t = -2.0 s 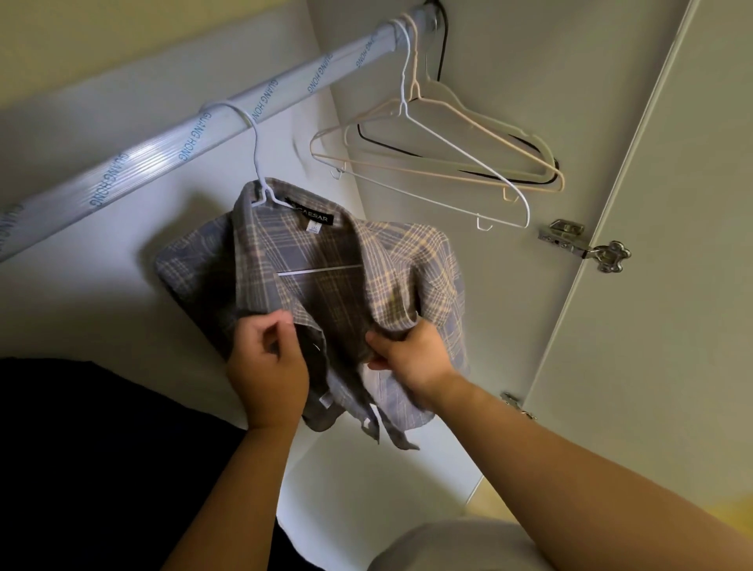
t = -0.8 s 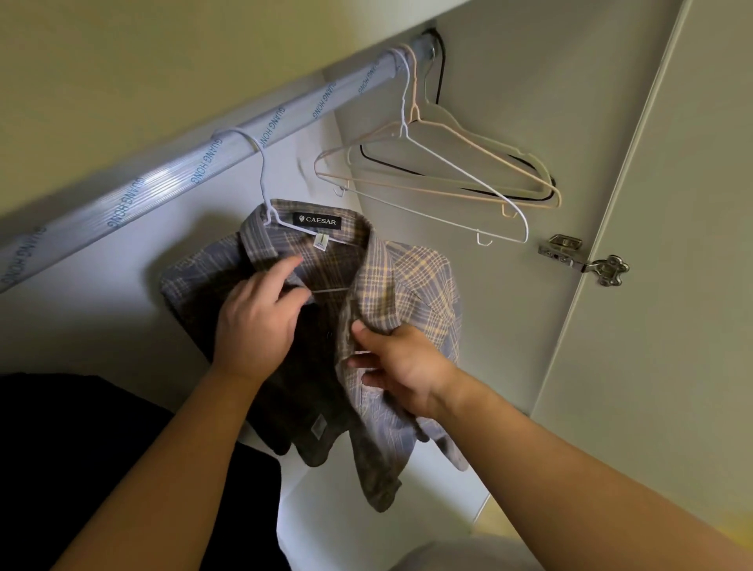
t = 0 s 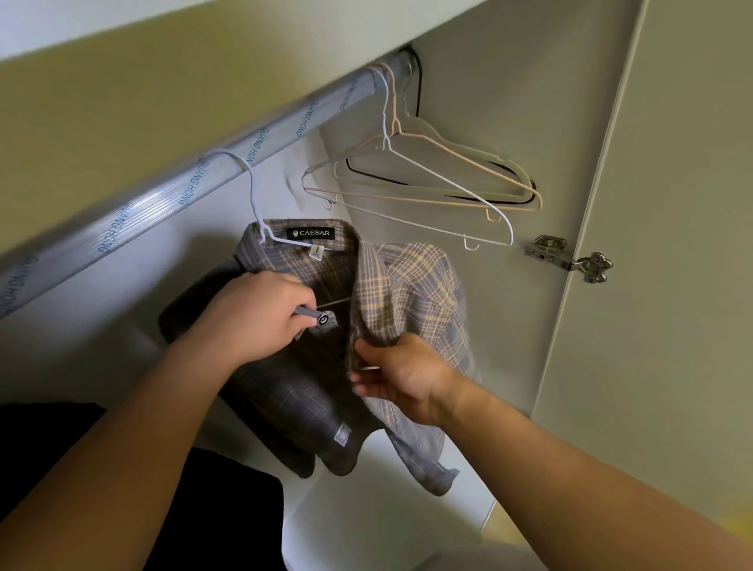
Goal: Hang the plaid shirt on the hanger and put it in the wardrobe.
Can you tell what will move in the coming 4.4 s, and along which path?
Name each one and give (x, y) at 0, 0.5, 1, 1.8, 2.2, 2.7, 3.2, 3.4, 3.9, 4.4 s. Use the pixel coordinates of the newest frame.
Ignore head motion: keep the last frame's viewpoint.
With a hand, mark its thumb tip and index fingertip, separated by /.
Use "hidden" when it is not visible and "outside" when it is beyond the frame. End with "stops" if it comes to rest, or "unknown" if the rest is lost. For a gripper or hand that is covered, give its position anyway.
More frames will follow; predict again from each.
gray plaid shirt: (332, 341) (339, 354) (337, 356) (338, 350) (331, 350) (330, 348) (326, 341) (325, 342) stops
left hand: (316, 317)/(309, 319) (327, 317)/(326, 320) (335, 307)/(328, 314) (335, 296)/(323, 303) (330, 299)/(323, 305) (322, 304)/(314, 321) (326, 321)/(322, 322) (323, 313)/(314, 320) (320, 298)/(324, 312) (327, 314)/(336, 304)
right hand: (355, 346)/(351, 352) (352, 330)/(349, 342) (350, 316)/(340, 322) (343, 315)/(342, 315) (337, 317)/(338, 320) (335, 317)/(336, 317) (329, 316)/(333, 309) (329, 310)/(336, 314) (333, 308)/(334, 305) (327, 330)/(344, 315)

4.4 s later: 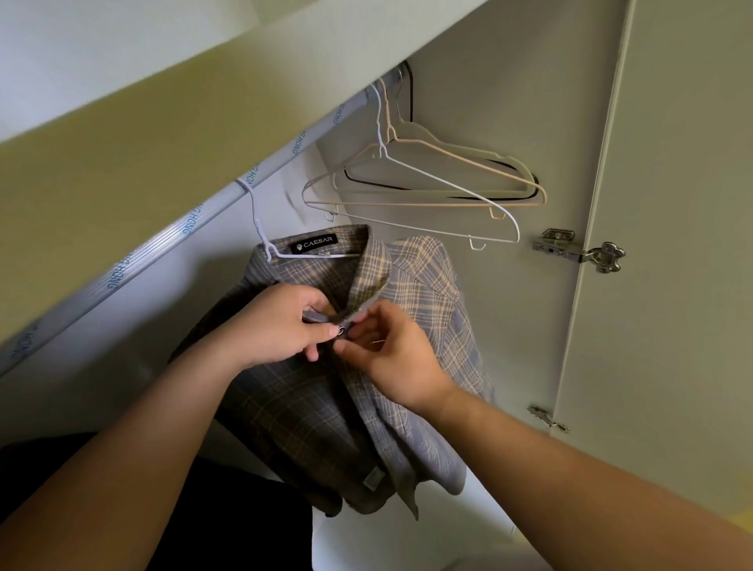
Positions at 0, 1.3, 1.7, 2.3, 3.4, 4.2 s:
gray plaid shirt: (338, 363) (345, 350) (337, 348) stops
left hand: (337, 328)/(346, 317) (319, 296)/(314, 272) (379, 379)/(376, 374) (359, 368)/(354, 363) (348, 395)/(342, 396) (351, 392)/(348, 387)
right hand: (339, 345)/(355, 328) (368, 357)/(372, 359) (372, 343)/(371, 341) (373, 394)/(380, 353) (402, 376)/(400, 372) (399, 376)/(401, 379)

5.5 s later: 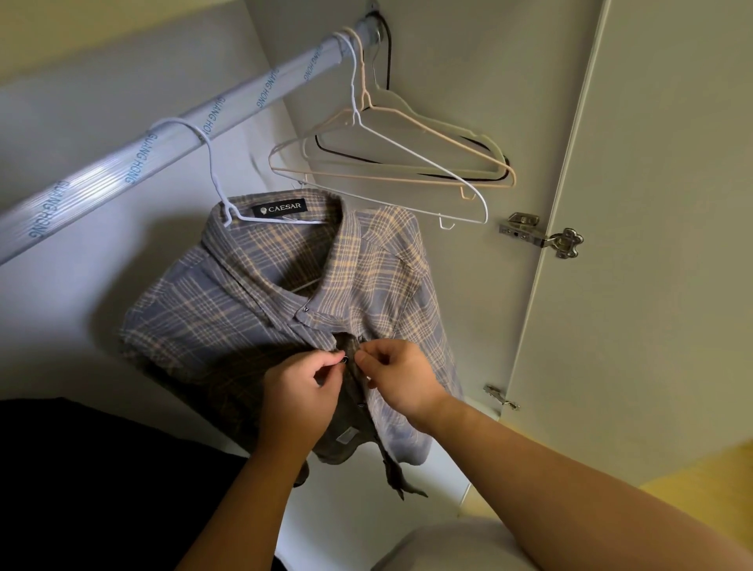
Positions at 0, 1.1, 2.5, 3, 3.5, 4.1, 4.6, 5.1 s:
left hand: (337, 368)/(339, 358) (348, 348)/(345, 358) (343, 336)/(329, 325) (353, 362)/(350, 352) (338, 345)/(333, 341) (349, 367)/(339, 349) (322, 367)/(315, 370) (336, 383)/(345, 362)
right hand: (358, 354)/(356, 374) (347, 355)/(354, 362) (350, 363)/(360, 373) (354, 338)/(371, 339) (353, 348)/(358, 358) (367, 349)/(354, 349) (376, 373)/(363, 365) (375, 370)/(367, 365)

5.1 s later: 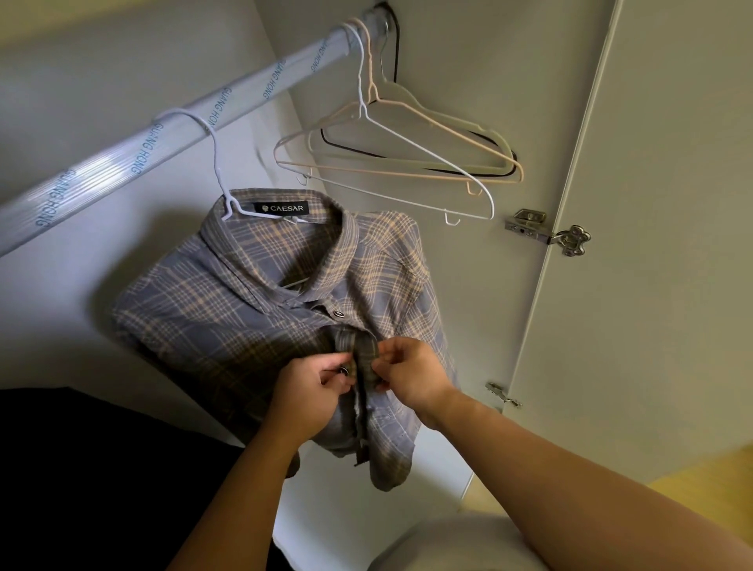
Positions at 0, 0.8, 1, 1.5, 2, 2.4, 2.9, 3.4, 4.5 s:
left hand: (338, 377)/(349, 356) (358, 375)/(357, 376) (355, 375)/(354, 376) (355, 376)/(350, 374) (342, 376)/(351, 373) (343, 365)/(338, 363) (342, 372)/(335, 366) (342, 360)/(339, 354) (350, 397)/(349, 382)
right hand: (378, 364)/(370, 360) (375, 374)/(369, 359) (375, 372)/(368, 359) (381, 381)/(364, 365) (363, 374)/(355, 364) (360, 372)/(354, 360) (359, 370)/(357, 369) (352, 362)/(353, 369) (368, 359)/(357, 351)

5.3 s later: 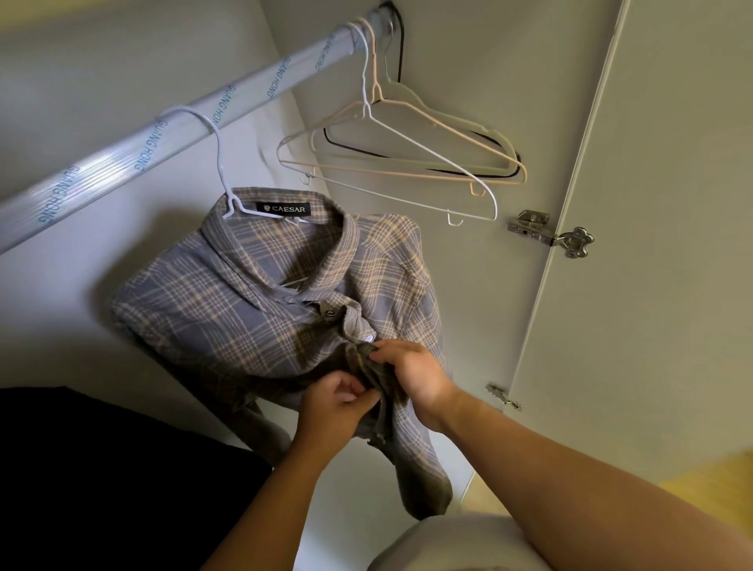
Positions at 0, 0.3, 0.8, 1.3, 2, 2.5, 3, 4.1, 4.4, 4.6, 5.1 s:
left hand: (381, 395)/(363, 395) (368, 384)/(375, 379) (329, 356)/(324, 352) (322, 365)/(315, 375) (342, 370)/(330, 391) (353, 392)/(355, 383) (360, 407)/(363, 404) (367, 393)/(368, 385) (364, 396)/(364, 390) stops
right hand: (372, 359)/(362, 364) (375, 368)/(359, 360) (384, 372)/(391, 383) (378, 393)/(372, 370) (386, 392)/(379, 379) (396, 407)/(390, 394) (392, 412)/(384, 400) (386, 403)/(378, 390) (378, 404)/(375, 392) (379, 405)/(374, 394) (371, 402)/(371, 391)

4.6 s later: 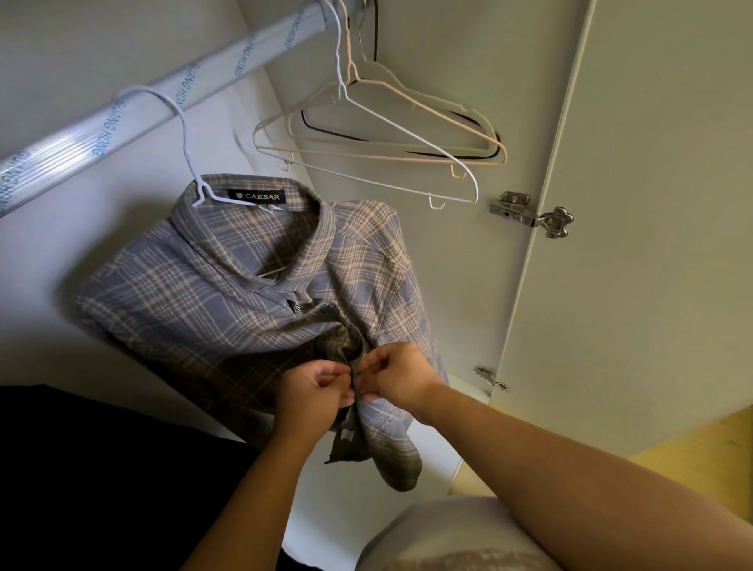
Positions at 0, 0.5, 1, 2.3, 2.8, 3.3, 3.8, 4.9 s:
left hand: (344, 379)/(349, 372) (349, 379)/(348, 374) (346, 371)/(346, 365) (343, 350)/(345, 342) (359, 391)/(360, 377) (342, 369)/(338, 364) (350, 373)/(356, 357) (348, 387)/(353, 373)
right hand: (364, 390)/(359, 379) (357, 387)/(356, 377) (359, 381)/(363, 366) (342, 379)/(358, 381) (368, 337)/(363, 356) (355, 388)/(352, 376) (358, 364)/(357, 373) (370, 374)/(372, 381)

